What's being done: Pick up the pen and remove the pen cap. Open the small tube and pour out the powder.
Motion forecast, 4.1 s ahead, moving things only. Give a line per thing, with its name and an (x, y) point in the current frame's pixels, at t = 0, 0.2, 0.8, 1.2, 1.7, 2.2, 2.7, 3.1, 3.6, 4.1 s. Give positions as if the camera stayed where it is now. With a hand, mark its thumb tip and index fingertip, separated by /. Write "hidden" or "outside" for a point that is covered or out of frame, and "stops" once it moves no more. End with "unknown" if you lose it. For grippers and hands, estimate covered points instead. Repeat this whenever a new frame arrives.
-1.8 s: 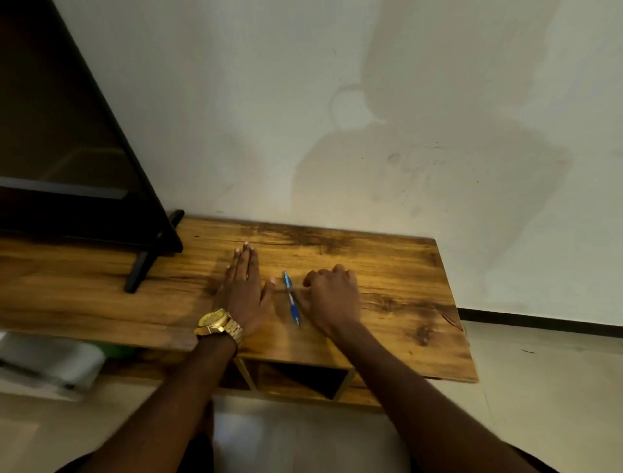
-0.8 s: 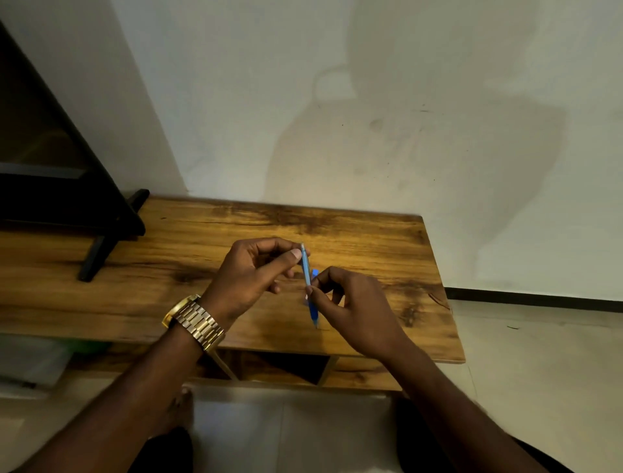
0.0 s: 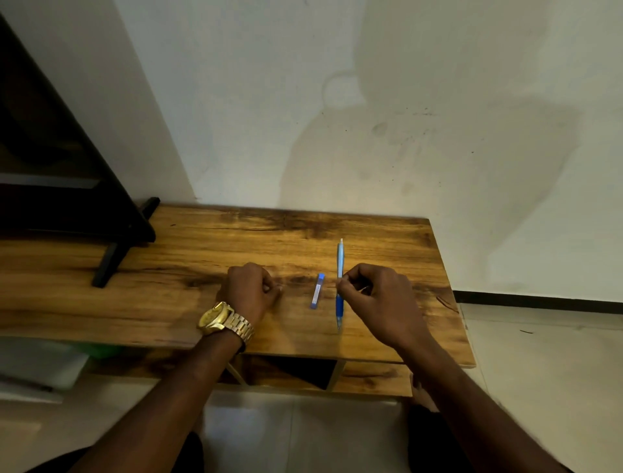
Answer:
blue mechanical pencil: (340, 282) (338, 283) (310, 293) (332, 291) (346, 301) (346, 305) (348, 312) stops
small clear lead tube: (317, 292) (317, 292) (317, 292) (317, 292) (317, 292) (317, 291) (315, 270) (312, 282) (312, 296) (348, 282)
small blue tube cap: (321, 277) (321, 277) (321, 277) (321, 277) (321, 277) (320, 276) (323, 255) (317, 260) hidden hidden
left hand: (283, 285)/(273, 282) (284, 259)/(280, 257) (279, 247)/(277, 248) (270, 289)/(264, 286) (275, 267)/(263, 269) (325, 303)/(301, 293) (313, 283)/(299, 289) (310, 281)/(299, 275) (308, 269)/(306, 268) (296, 268)/(289, 268)
right hand: (338, 278)/(338, 286) (335, 280)/(336, 286) (314, 300)/(316, 301) (332, 297)/(335, 296) (343, 298)/(350, 300) (348, 293)/(357, 296) (347, 266)/(345, 273) (318, 270)/(313, 277) (315, 284)/(314, 287) (351, 270)/(350, 276)

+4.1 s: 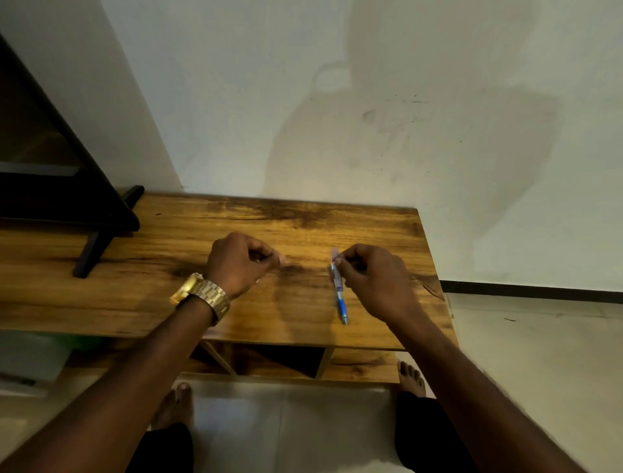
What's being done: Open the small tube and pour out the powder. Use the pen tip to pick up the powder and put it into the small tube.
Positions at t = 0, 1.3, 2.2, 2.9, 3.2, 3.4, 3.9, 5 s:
small clear lead tube: (336, 270) (272, 265) (306, 242) (294, 269) stops
thin pencil lead: hidden hidden (238, 272) (235, 275) (249, 284) (255, 285) (256, 283) (267, 231)
left hand: (284, 257)/(277, 258) (195, 239)/(271, 216) (165, 236)/(241, 203) (157, 237)/(240, 209) (173, 237)/(258, 218) (182, 237)/(265, 218) (190, 230)/(269, 217) (272, 242)/(274, 243)
right hand: (339, 259)/(338, 265) (268, 263)/(264, 263) (308, 239)/(304, 237) (311, 260)/(316, 244) (280, 259)/(281, 251) (272, 281)/(275, 269) (278, 274)/(278, 272) (319, 262)/(325, 259)

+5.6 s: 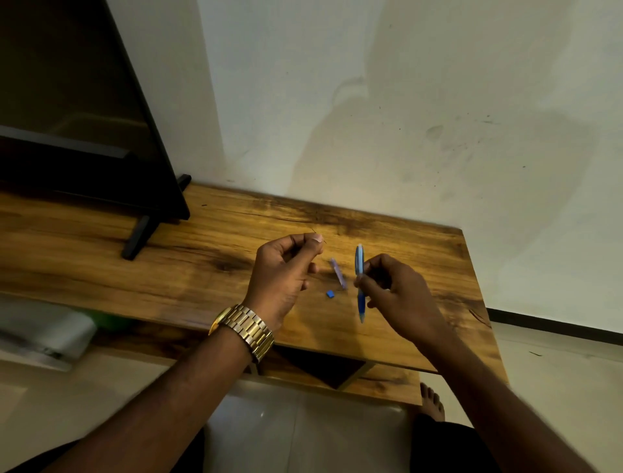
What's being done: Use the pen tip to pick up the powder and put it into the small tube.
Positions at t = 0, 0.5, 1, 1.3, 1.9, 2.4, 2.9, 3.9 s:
blue mechanical pencil: (360, 283) (374, 290) (373, 294) (371, 294) (367, 296) (375, 291) (378, 292) (418, 273)
thin pencil lead: (314, 229) (335, 235) (334, 235) (337, 236) (352, 242) (359, 247) hidden hidden
left hand: (316, 239)/(319, 239) (334, 244)/(339, 242) (334, 244)/(338, 241) (337, 248)/(340, 246) (344, 260)/(344, 254) (352, 270)/(352, 246) (351, 266)/(355, 247) (308, 275)/(306, 271)
right hand: (360, 277)/(361, 276) (356, 284)/(356, 279) (356, 286)/(356, 280) (356, 286)/(356, 281) (354, 287)/(353, 283) (357, 284)/(357, 279) (359, 284)/(359, 279) (384, 263)/(383, 261)

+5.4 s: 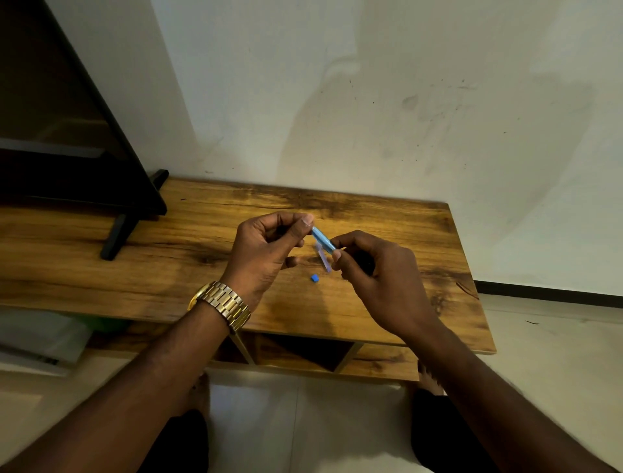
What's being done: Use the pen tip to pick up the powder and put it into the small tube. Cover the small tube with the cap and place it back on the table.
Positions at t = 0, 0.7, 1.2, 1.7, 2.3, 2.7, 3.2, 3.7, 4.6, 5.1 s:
blue mechanical pencil: (338, 254) (342, 255) (378, 234) (373, 241) (331, 247) (339, 253) (362, 244) (363, 271) hidden hidden
small clear lead tube: (323, 257) (323, 257) (323, 257) (323, 257) (323, 257) (323, 257) (323, 257) (323, 257) (316, 258) (321, 244)
tiny translucent pencil cap: (278, 239) (278, 239) hidden hidden (302, 213) (312, 229) (341, 212) (351, 250) hidden hidden
left hand: (308, 221)/(308, 220) (307, 218)/(312, 218) (281, 234)/(288, 216) (293, 235)/(294, 225) (299, 214)/(299, 202) (307, 229)/(310, 215) (309, 225)/(311, 214) (322, 278)/(315, 270) (275, 239)/(269, 237) (298, 225)/(295, 218)
right hand: (338, 251)/(332, 240) (346, 247)/(337, 244) (382, 228)/(375, 226) (374, 236)/(365, 234) (334, 243)/(328, 241) (338, 249)/(334, 250) (364, 243)/(357, 237) (363, 272)/(365, 270) (326, 268)/(327, 266) (338, 256)/(334, 254)

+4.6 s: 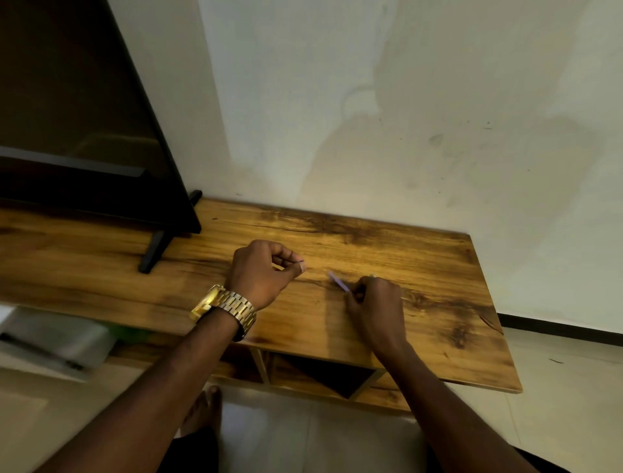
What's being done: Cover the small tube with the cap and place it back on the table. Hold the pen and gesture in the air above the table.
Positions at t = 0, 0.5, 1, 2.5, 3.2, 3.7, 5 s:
blue mechanical pencil: hidden hidden hidden hidden (387, 300) (369, 276) (392, 253)
small clear lead tube: (341, 283) (350, 271) (361, 276) (358, 270) (334, 301) stops
small blue tube cap: hidden hidden hidden (353, 249) (342, 286) stops
tiny translucent pencil cap: hidden hidden hidden hidden (374, 276) (387, 240) (430, 216)
left hand: (305, 264)/(299, 260) (328, 251)/(326, 245) (342, 263)/(343, 253) (355, 269)/(351, 241) (336, 295)/(338, 282) (322, 264)/(319, 239) (315, 329)/(307, 285)
right hand: (350, 293)/(351, 291) (365, 284)/(362, 282) (378, 290)/(374, 286) (366, 285)/(362, 286) (389, 299)/(393, 284) (376, 266)/(384, 226) (401, 247)/(424, 212)

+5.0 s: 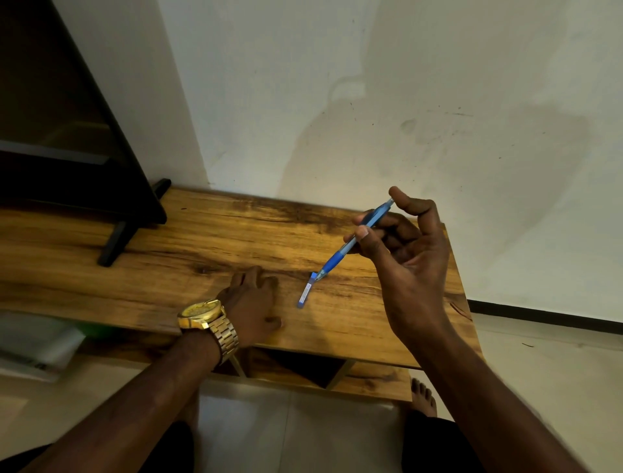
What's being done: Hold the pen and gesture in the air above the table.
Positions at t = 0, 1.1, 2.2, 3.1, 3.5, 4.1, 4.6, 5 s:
blue mechanical pencil: (354, 241) (364, 241) (363, 247) (371, 242) (371, 244) (370, 248) (370, 249) (380, 246)
tiny translucent pencil cap: (391, 202) (394, 199) (385, 201) (404, 195) (403, 194) (395, 196) (398, 198) (412, 193)
left hand: (284, 321)/(277, 275) (303, 312)/(277, 264) (303, 313)/(277, 264) (303, 312)/(277, 264) (303, 312)/(277, 264) (303, 312)/(277, 264) (305, 313)/(278, 265) (304, 319)/(278, 261)
right hand: (362, 234)/(387, 198) (366, 231)/(392, 194) (363, 233)/(388, 193) (381, 221)/(403, 186) (378, 222)/(399, 187) (374, 223)/(395, 186) (378, 226)/(395, 192) (389, 219)/(406, 186)

